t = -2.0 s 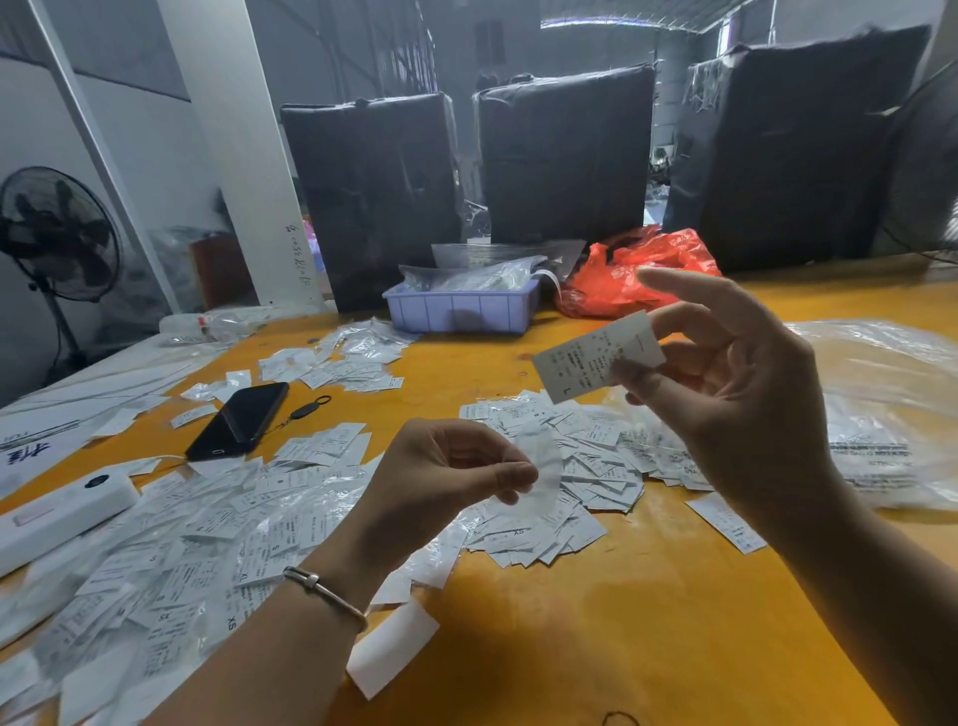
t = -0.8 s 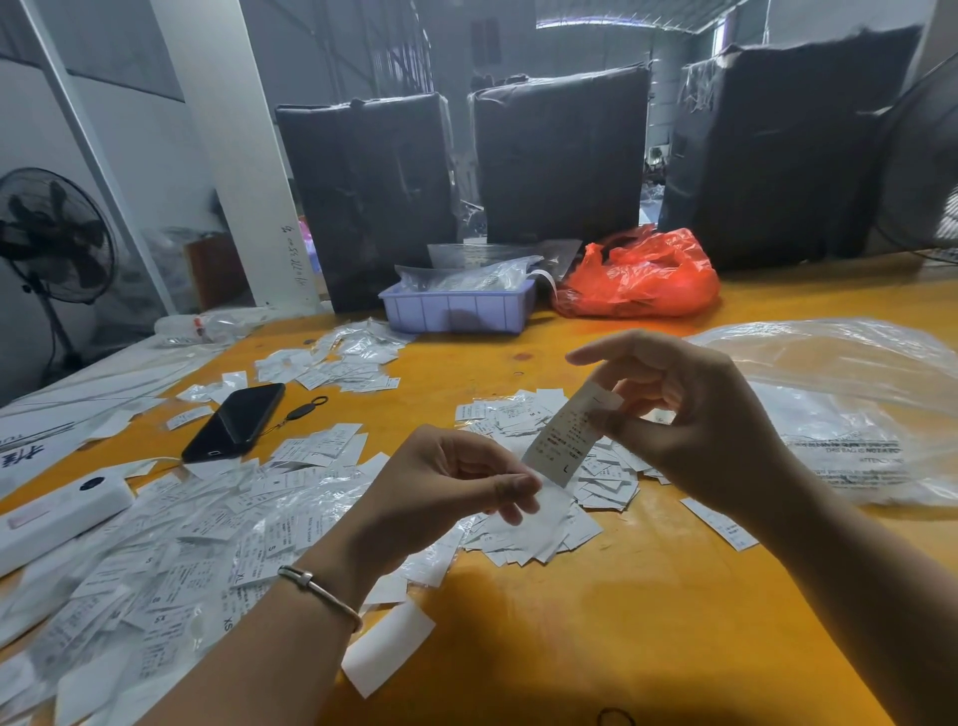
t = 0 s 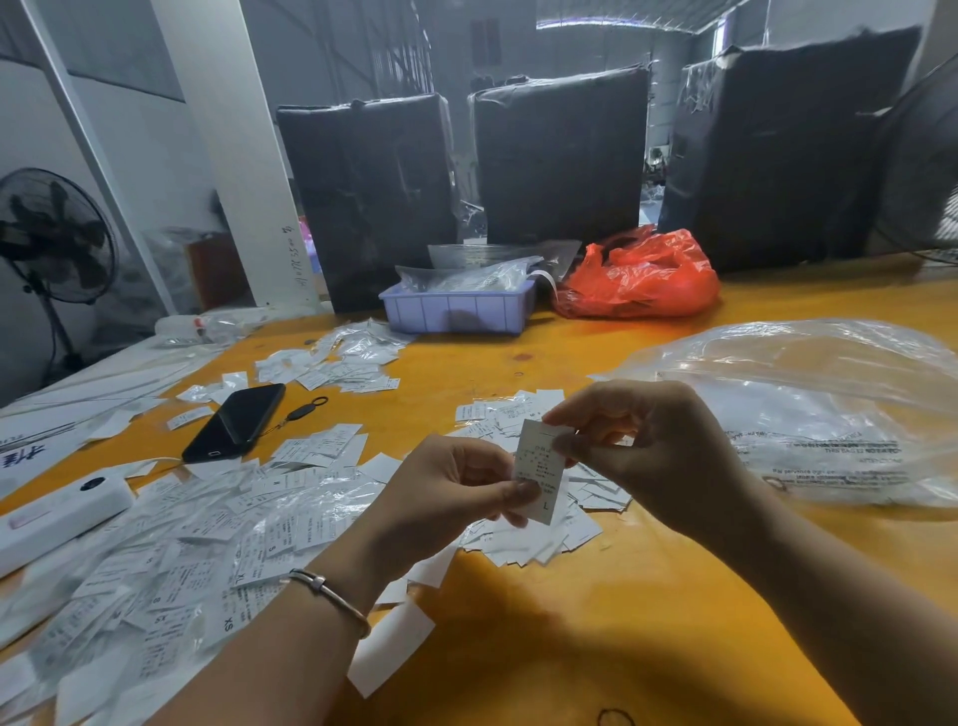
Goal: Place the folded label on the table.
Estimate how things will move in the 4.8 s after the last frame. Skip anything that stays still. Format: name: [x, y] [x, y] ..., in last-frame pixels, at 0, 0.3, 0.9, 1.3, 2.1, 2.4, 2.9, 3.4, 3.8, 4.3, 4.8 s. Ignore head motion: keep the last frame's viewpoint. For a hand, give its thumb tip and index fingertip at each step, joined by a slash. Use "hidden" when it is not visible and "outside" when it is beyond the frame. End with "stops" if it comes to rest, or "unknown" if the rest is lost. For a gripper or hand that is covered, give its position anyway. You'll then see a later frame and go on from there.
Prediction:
white printed label: [540, 470] [531, 491] [529, 493] [529, 509] hidden hidden hidden hidden hidden hidden hidden
small clear plastic sleeve: hidden hidden hidden hidden hidden hidden [669, 421] [531, 478] [537, 481] [521, 487] [508, 473]
left hand: [538, 484]/[539, 490] [534, 490]/[541, 482] [538, 486]/[532, 455] [539, 488]/[535, 449] [415, 449]/[442, 455] [354, 481]/[391, 492] [414, 450]/[442, 466] [538, 499]/[536, 455] [530, 488]/[518, 499] [511, 485]/[506, 486] [494, 479]/[493, 471]
right hand: [558, 441]/[545, 422] [547, 455]/[535, 440] [554, 447]/[541, 433] [549, 456]/[532, 452] [731, 415]/[726, 410] [759, 430]/[758, 429] [673, 406]/[700, 424] [545, 494]/[549, 468] [550, 457]/[560, 459] [746, 417]/[723, 388] [637, 410]/[644, 393]

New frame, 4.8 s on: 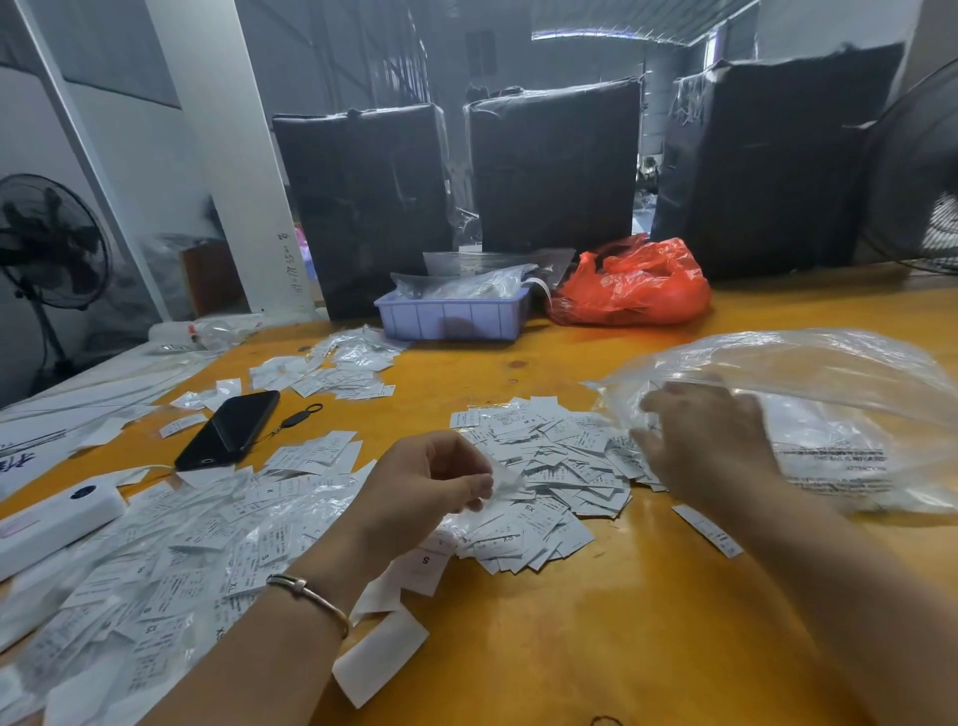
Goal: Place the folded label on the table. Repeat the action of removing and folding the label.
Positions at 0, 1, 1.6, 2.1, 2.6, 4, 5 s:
small clear plastic sleeve: [501, 481] [491, 472] [493, 499] [492, 492] [492, 458] [503, 456] [518, 469]
white printed label: hidden [561, 485] [565, 501] [568, 496] [553, 420] [541, 424] [543, 473]
left hand: [488, 486]/[487, 478] [477, 488]/[464, 458] [493, 502]/[480, 491] [501, 489]/[491, 487] [522, 480]/[493, 451] [524, 487]/[506, 459] [534, 495]/[506, 486]
right hand: [629, 417]/[636, 400] [588, 478]/[581, 483] [548, 486]/[551, 486] [579, 474]/[566, 473] [576, 422]/[568, 378] [553, 417]/[557, 424] [526, 470]/[536, 481]

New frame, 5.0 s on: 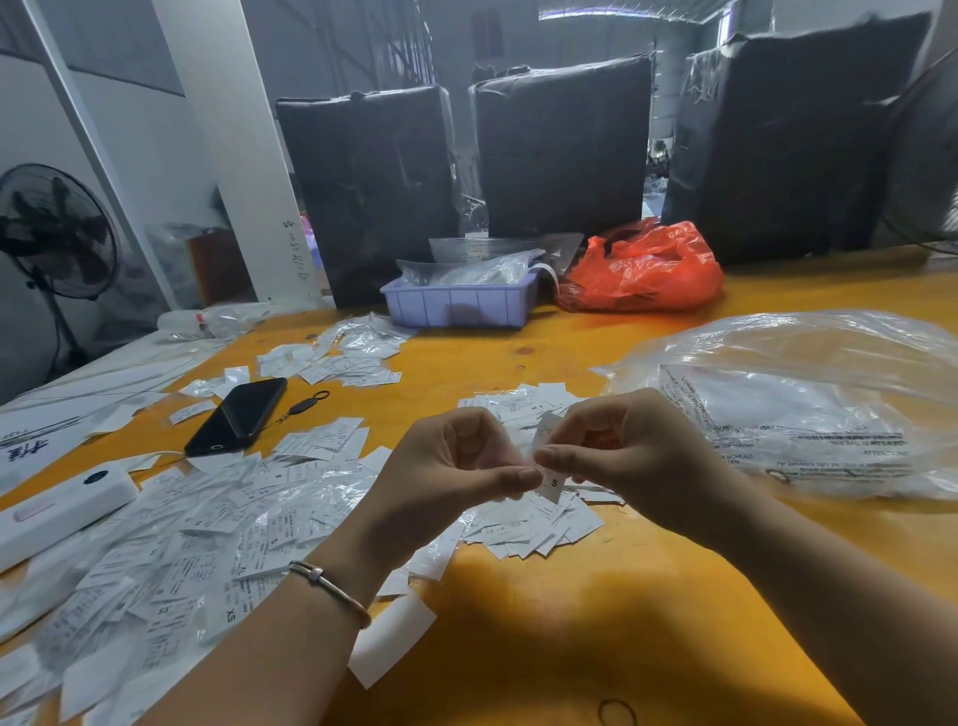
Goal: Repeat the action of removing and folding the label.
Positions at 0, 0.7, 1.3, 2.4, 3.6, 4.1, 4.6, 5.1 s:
small clear plastic sleeve: [525, 454] [538, 472] [531, 446] [540, 475] [528, 486] [469, 461] hidden hidden
white printed label: [551, 458] [575, 383] [596, 372] [541, 403] [530, 480] [460, 464] hidden hidden
left hand: [542, 480]/[513, 471] [527, 473]/[528, 470] [521, 457]/[517, 455] [532, 472]/[532, 456] [534, 469]/[536, 472] [467, 431]/[479, 429] [381, 477]/[399, 488] [501, 428]/[504, 435]
right hand: [534, 455]/[544, 466] [584, 383]/[587, 336] [612, 367]/[583, 362] [553, 399]/[557, 392] [549, 448]/[535, 438] [622, 423]/[596, 401] [569, 452]/[584, 450] [559, 452]/[572, 463]

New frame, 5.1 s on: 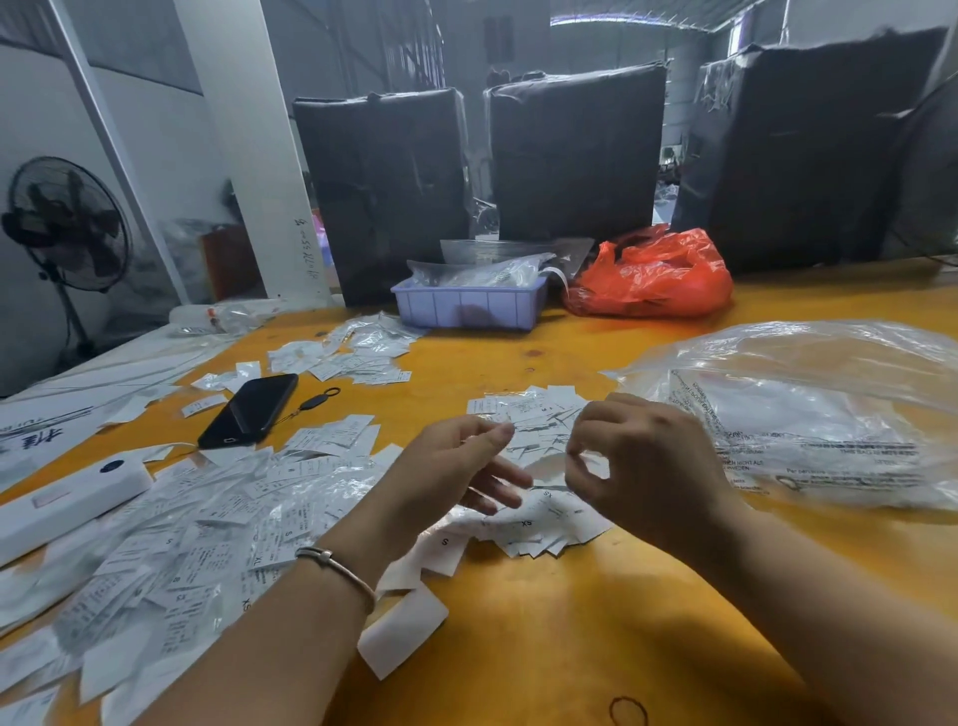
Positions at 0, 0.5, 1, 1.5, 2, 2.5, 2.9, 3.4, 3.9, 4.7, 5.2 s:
white printed label: [551, 469] [513, 469] [515, 477] [523, 465] [547, 487] [541, 470] [589, 401] [573, 453] [582, 456] [578, 468] [620, 373]
small clear plastic sleeve: hidden hidden hidden [593, 434] [555, 442] [534, 452] [527, 456] [554, 460] [555, 450] [550, 445] [540, 447]
left hand: [515, 428]/[518, 435] [507, 469]/[511, 429] [510, 474]/[521, 454] [526, 462]/[534, 459] [539, 468]/[555, 470] [540, 426]/[547, 464] [520, 453]/[510, 444] [548, 463]/[538, 402] [556, 471]/[548, 437] [551, 452]/[542, 455] [541, 459]/[531, 455]
right hand: [572, 453]/[585, 465] [663, 410]/[659, 418] [755, 428]/[737, 433] [609, 419]/[603, 416] [574, 449]/[540, 404] [550, 475]/[558, 471] [596, 410]/[604, 405] [570, 407]/[547, 468] [562, 466]/[570, 468] [557, 457]/[555, 473] [614, 396]/[627, 342]

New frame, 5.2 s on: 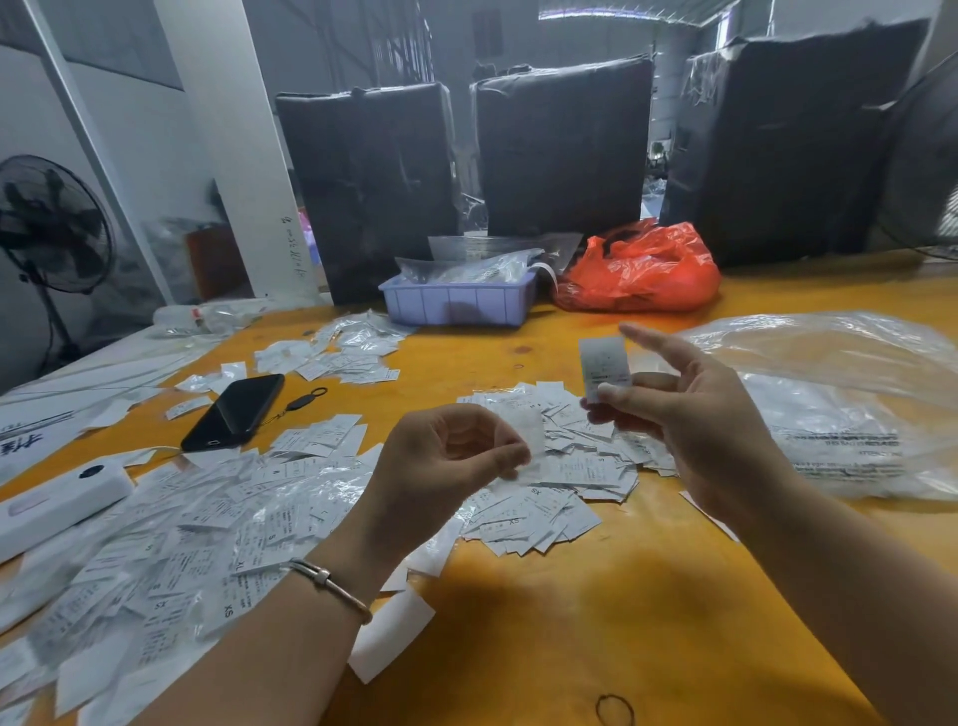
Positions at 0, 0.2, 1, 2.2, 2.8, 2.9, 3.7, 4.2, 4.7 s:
white printed label: [605, 368] [598, 370] [582, 421] [520, 471] [447, 467] [417, 468] hidden hidden hidden
small clear plastic sleeve: [525, 445] [531, 451] [533, 458] [519, 477] [453, 467] [423, 468] hidden hidden hidden
small clear plastic sleeve: hidden hidden hidden hidden hidden hidden hidden [667, 410] [534, 466]
left hand: [526, 456]/[517, 453] [531, 463]/[529, 453] [536, 468]/[530, 453] [533, 459]/[534, 461] [448, 430]/[464, 437] [417, 421]/[433, 441] [389, 456]/[405, 468] [447, 451]/[465, 464] [533, 484]/[533, 443]
right hand: [599, 392]/[612, 337] [605, 385]/[594, 372] [568, 431]/[559, 419] [548, 440]/[528, 431] [642, 419]/[621, 407] [682, 406]/[654, 389] [734, 414]/[709, 415] [681, 382]/[668, 392] [553, 464]/[542, 460]

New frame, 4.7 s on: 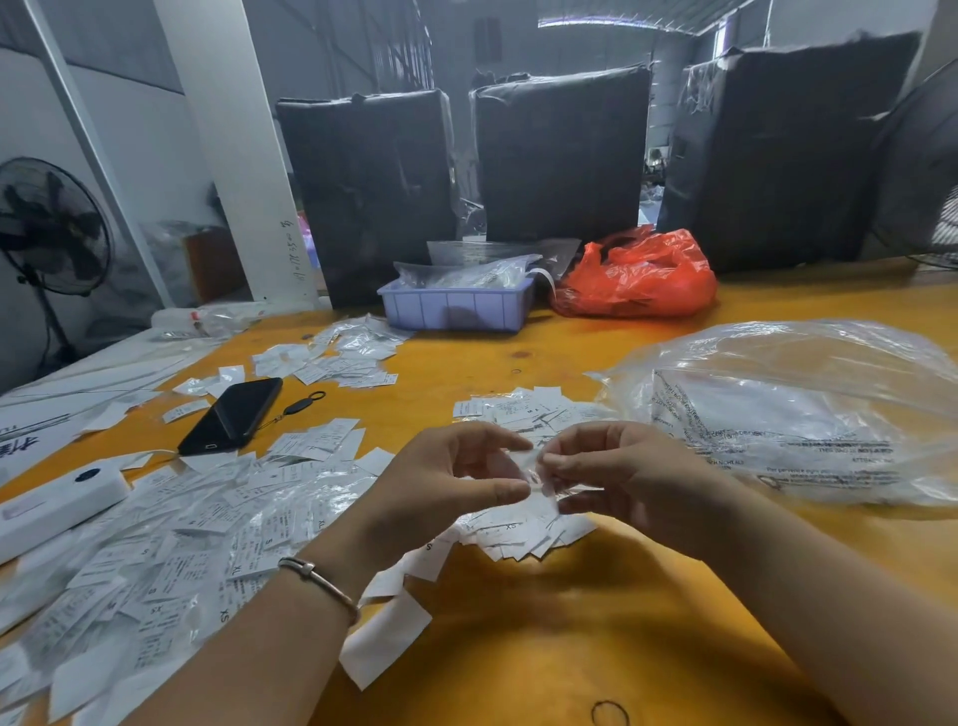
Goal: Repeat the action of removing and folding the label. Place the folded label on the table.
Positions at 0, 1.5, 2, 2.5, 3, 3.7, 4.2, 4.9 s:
small clear plastic sleeve: [531, 472] [501, 455] [490, 464] [515, 481] [525, 467] stops
white printed label: hidden hidden [583, 416] [535, 440] [547, 468] [573, 380] [565, 390] [559, 417]
left hand: [530, 489]/[530, 449] [478, 453]/[495, 449] [488, 466]/[492, 455] [540, 508]/[511, 449] [518, 453]/[518, 459] [531, 475]/[524, 473] stops
right hand: [550, 469]/[539, 465] [605, 443]/[589, 443] [593, 437]/[592, 385] [549, 444]/[532, 445] [532, 470]/[544, 476] [588, 391]/[588, 335] [575, 394]/[576, 360] [576, 406]/[572, 403]

